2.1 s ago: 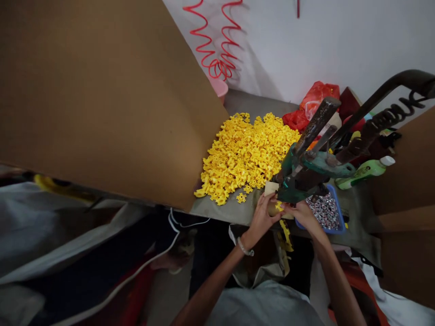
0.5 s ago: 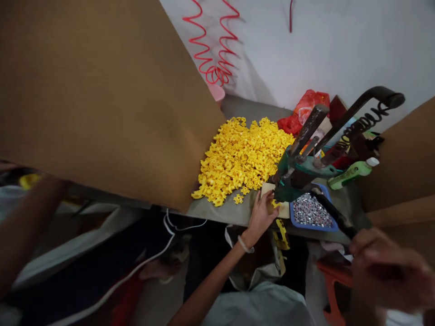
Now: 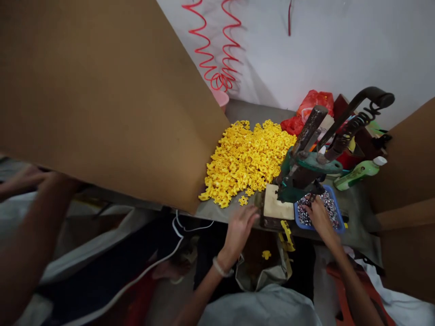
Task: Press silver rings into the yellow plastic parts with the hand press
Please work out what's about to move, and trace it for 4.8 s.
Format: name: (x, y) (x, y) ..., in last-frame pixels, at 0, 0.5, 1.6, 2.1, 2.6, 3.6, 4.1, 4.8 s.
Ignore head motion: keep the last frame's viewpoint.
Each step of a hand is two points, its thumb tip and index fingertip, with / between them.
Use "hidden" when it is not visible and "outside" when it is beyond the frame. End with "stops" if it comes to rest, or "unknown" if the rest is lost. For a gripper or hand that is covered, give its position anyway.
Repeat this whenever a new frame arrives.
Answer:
yellow plastic part: (243, 200) (257, 198) (280, 207) (280, 205) (279, 216) hidden hidden hidden
left hand: (257, 217)/(259, 209) (260, 203)/(256, 190) (286, 211)/(283, 205) (284, 207)/(282, 201) (278, 217)/(281, 204) (257, 195)/(260, 187) (259, 184)/(260, 176) (256, 197)/(261, 194)
right hand: (304, 203)/(306, 203) (310, 202)/(310, 204) (286, 203)/(288, 203) unknown

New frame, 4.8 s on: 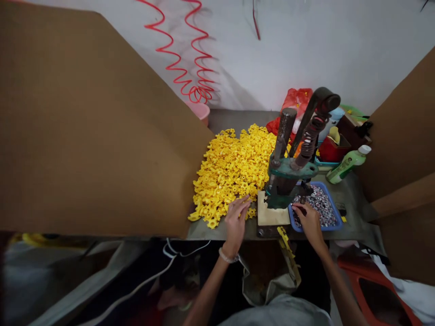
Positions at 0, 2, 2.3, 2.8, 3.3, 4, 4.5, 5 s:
yellow plastic part: hidden (274, 222) (275, 268) hidden hidden hidden hidden hidden
yellow plastic part: hidden hidden hidden (262, 206) (274, 216) (274, 212) (272, 216) hidden
left hand: (248, 208)/(253, 203) (270, 224)/(274, 211) (249, 216)/(254, 207) (264, 210)/(262, 200) (274, 221)/(276, 211) (276, 216)/(274, 203) (274, 221)/(275, 207) (243, 227)/(245, 220)

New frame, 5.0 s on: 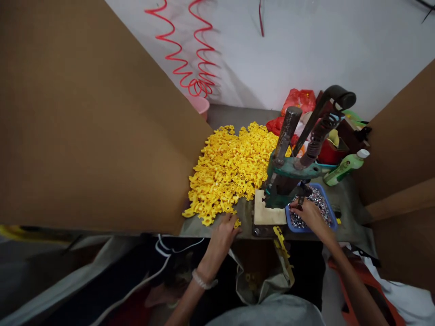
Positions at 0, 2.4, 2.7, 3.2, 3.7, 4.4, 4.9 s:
black press lever with red knob: hidden hidden (326, 164) (326, 164) hidden hidden (330, 183)
yellow plastic part: (237, 223) (272, 215) (271, 234) hidden hidden hidden hidden
left hand: (238, 226)/(241, 219) (274, 212)/(274, 212) (269, 233)/(273, 220) (249, 191)/(254, 187) (274, 217)/(275, 210) (275, 216)/(272, 204) (274, 213)/(269, 199)

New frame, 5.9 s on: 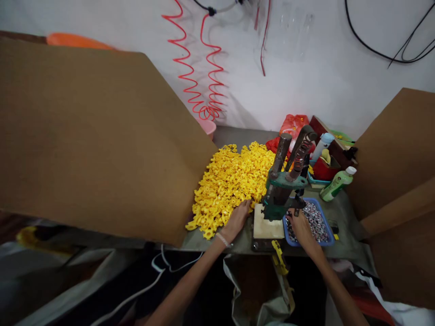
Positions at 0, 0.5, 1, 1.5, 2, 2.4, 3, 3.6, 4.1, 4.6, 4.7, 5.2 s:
yellow plastic part: hidden (264, 223) (269, 227) (269, 225) (269, 223) (252, 286) hidden hidden hidden hidden hidden hidden
yellow plastic part: hidden hidden hidden hidden hidden hidden (259, 222) (262, 229) (269, 225) (268, 223) (269, 225) hidden
left hand: (247, 213)/(253, 204) (266, 227)/(265, 217) (273, 234)/(270, 224) (273, 227)/(272, 217) (272, 229)/(270, 215) (241, 226)/(248, 214) (264, 227)/(261, 215) (266, 235)/(267, 222) (273, 229)/(270, 221) (272, 228)/(270, 217) (270, 229)/(269, 219) (244, 206)/(246, 202)
right hand: (289, 217)/(286, 212) (294, 220)/(291, 217) (278, 235)/(269, 227) unknown

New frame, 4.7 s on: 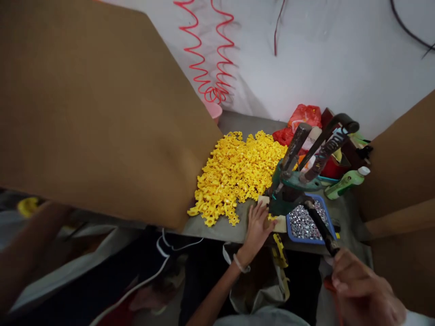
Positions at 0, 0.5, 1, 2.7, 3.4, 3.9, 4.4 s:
black press lever with red knob: (324, 232) hidden hidden hidden (329, 242) (322, 164) hidden
yellow plastic part: hidden hidden (265, 211) (271, 219) (271, 216) (270, 258) hidden
left hand: (273, 222)/(272, 212) (247, 196)/(249, 192) (263, 222)/(272, 218) (273, 223)/(269, 211) (273, 219)/(270, 209) (271, 254)/(275, 253) (248, 198)/(252, 194)
right hand: (386, 324)/(338, 310) (296, 212)/(295, 211) (297, 221)/(292, 217) unknown

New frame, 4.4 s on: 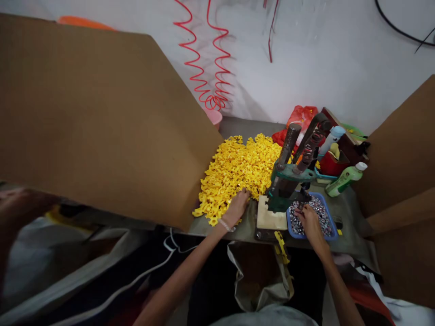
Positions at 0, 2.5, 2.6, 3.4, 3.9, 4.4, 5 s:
yellow plastic part: hidden hidden hidden (276, 218) (275, 218) (272, 216) (269, 225)
left hand: (249, 198)/(252, 194) (244, 209)/(249, 200) (243, 207)/(248, 200) (277, 221)/(278, 219) (278, 220)/(278, 218) (277, 218)/(277, 218) (269, 231)/(274, 215)
right hand: (298, 211)/(296, 213) (296, 203)/(296, 206) (293, 208)/(292, 211) (286, 223)/(278, 218) (289, 226)/(285, 219) unknown

